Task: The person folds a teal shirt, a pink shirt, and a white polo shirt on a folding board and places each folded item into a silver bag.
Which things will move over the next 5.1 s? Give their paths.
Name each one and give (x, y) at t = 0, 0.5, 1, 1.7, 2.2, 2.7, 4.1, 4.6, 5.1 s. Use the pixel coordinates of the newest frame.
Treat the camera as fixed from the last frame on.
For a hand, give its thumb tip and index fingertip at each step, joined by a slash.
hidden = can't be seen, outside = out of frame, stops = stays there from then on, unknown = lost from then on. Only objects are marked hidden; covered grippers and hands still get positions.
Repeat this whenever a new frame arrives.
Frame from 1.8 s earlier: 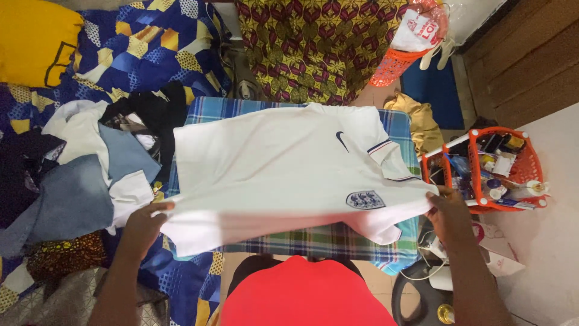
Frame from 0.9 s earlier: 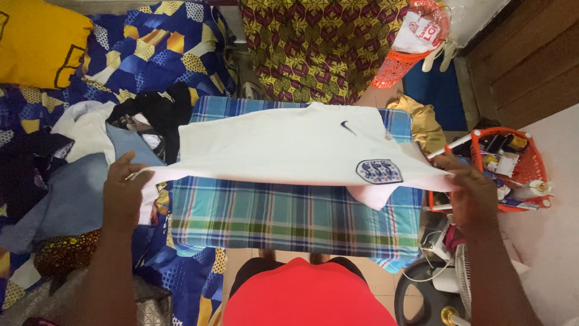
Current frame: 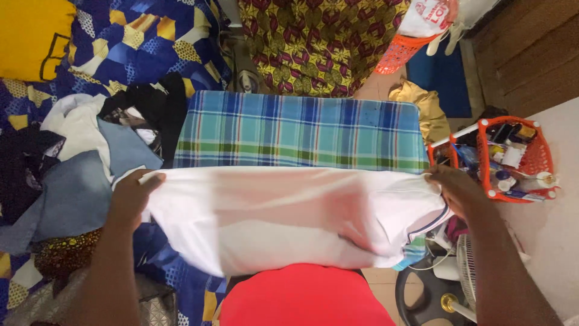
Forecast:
white polo shirt: (289, 216) (300, 194) (302, 187) (305, 192) (298, 193) (299, 191) (310, 201) (308, 195) (300, 193)
left hand: (164, 175)/(164, 173) (196, 132)/(191, 132) (188, 133)/(184, 130) (213, 145)/(203, 161) (204, 142)/(194, 131) (218, 148)/(203, 128) (307, 177)/(296, 164) (195, 233)/(176, 233) (182, 240)/(184, 237)
right hand: (425, 177)/(421, 176) (427, 142)/(431, 146) (380, 171)/(388, 152) (386, 175)/(392, 156) (386, 178)/(391, 158) (398, 189)/(408, 201) (413, 205)/(429, 182) (414, 234)/(429, 237) (408, 261)/(409, 254)

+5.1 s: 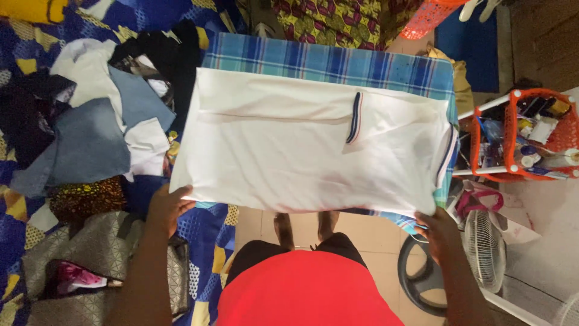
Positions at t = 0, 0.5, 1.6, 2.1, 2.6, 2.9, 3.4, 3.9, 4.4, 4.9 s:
left hand: (188, 187)/(189, 184) (186, 192)/(186, 192) (174, 193)/(176, 192) (169, 157)/(176, 154) (237, 148)/(235, 138) (342, 197)/(332, 207) (340, 160)/(340, 161) (338, 174)/(331, 172) (375, 159)/(375, 165) (388, 152)/(382, 166)
right hand: (416, 218)/(417, 212) (397, 231)/(392, 228) (398, 238)/(393, 226) (436, 194)/(430, 194) (423, 180)/(423, 182) (394, 198)/(400, 203) (398, 179)/(394, 182) (410, 211)/(416, 211) (404, 191)/(415, 189) (408, 193)/(417, 191)

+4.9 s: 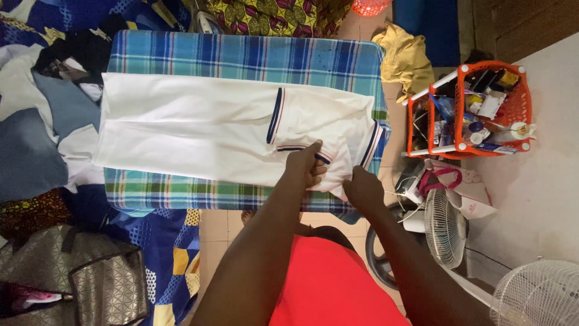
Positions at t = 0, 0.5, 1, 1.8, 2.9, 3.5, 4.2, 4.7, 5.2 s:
white polo shirt: (237, 131) (239, 133) (240, 130) (239, 136) (237, 133) (236, 130) (229, 126) (222, 123) (219, 117)
left hand: (321, 140)/(315, 156) (289, 144)/(284, 144) (279, 172)/(278, 143) (275, 169)/(270, 138) (271, 170)/(270, 142) (247, 156)/(225, 124) (124, 113)/(117, 118) (118, 77)/(115, 80) (120, 129)/(104, 136)
right hand: (346, 181)/(355, 179) (350, 182)/(357, 183) (347, 187)/(349, 177) (358, 200)/(362, 198) (344, 191)/(340, 184) (291, 187)/(296, 158) (179, 152)/(184, 135) (164, 148)/(169, 134) (160, 145)/(161, 132)

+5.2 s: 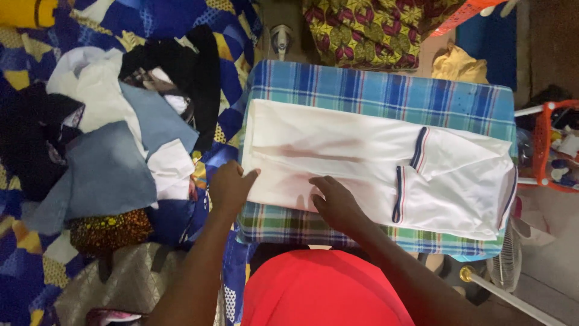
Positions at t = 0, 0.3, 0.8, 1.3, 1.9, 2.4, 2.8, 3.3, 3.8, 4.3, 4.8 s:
white polo shirt: (375, 170) (377, 169) (381, 175) (405, 186) (429, 189) (446, 182) (421, 179) (450, 185) (432, 185) (426, 179) (436, 199)
left hand: (259, 172)/(241, 178) (259, 172)/(239, 172) (272, 144)/(252, 145) (296, 140)/(281, 127) (380, 185)/(374, 175) (383, 179)/(374, 189) (338, 137)/(328, 136) (425, 123)/(422, 115) (462, 138)/(456, 112) (404, 159)/(370, 161) (415, 193)/(414, 188)
right hand: (315, 197)/(312, 182) (311, 196)/(307, 181) (342, 202)/(340, 189) (399, 220)/(393, 206) (426, 229)/(421, 219) (374, 214)/(388, 187) (373, 216)/(368, 203) (440, 223)/(430, 210) (461, 218)/(476, 207) (459, 193)/(481, 183) (473, 193)/(452, 189)

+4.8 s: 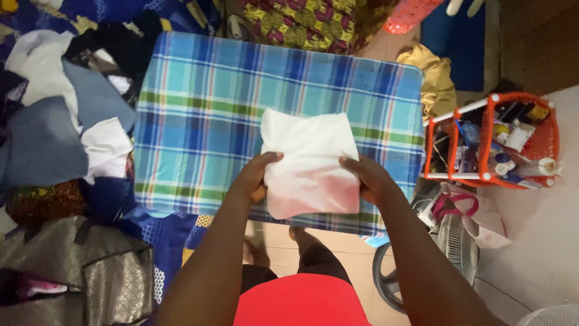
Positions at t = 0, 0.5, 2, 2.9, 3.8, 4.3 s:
white polo shirt: (310, 165) (120, 212) outside outside outside outside
silver geometric bag: (77, 273) (77, 273) (49, 314) (86, 292) outside (37, 323)
left hand: (281, 155)/(290, 153) (137, 222)/(156, 186) outside outside outside outside
right hand: (345, 160)/(336, 159) (242, 188)/(239, 204) outside outside/(7, 310) (2, 320)/outside outside

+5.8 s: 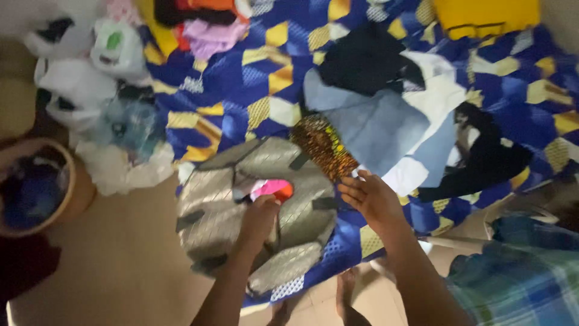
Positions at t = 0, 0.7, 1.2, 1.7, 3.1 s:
orange and yellow patterned cloth: (323, 147) (323, 147) (309, 138) (342, 131) outside
left hand: (277, 203)/(278, 200) (367, 172)/(359, 170) (331, 154)/(331, 153) (348, 123)/(348, 125) outside
right hand: (371, 174)/(357, 171) (436, 175)/(422, 176) (427, 170)/(413, 172) (421, 161)/(407, 163) outside

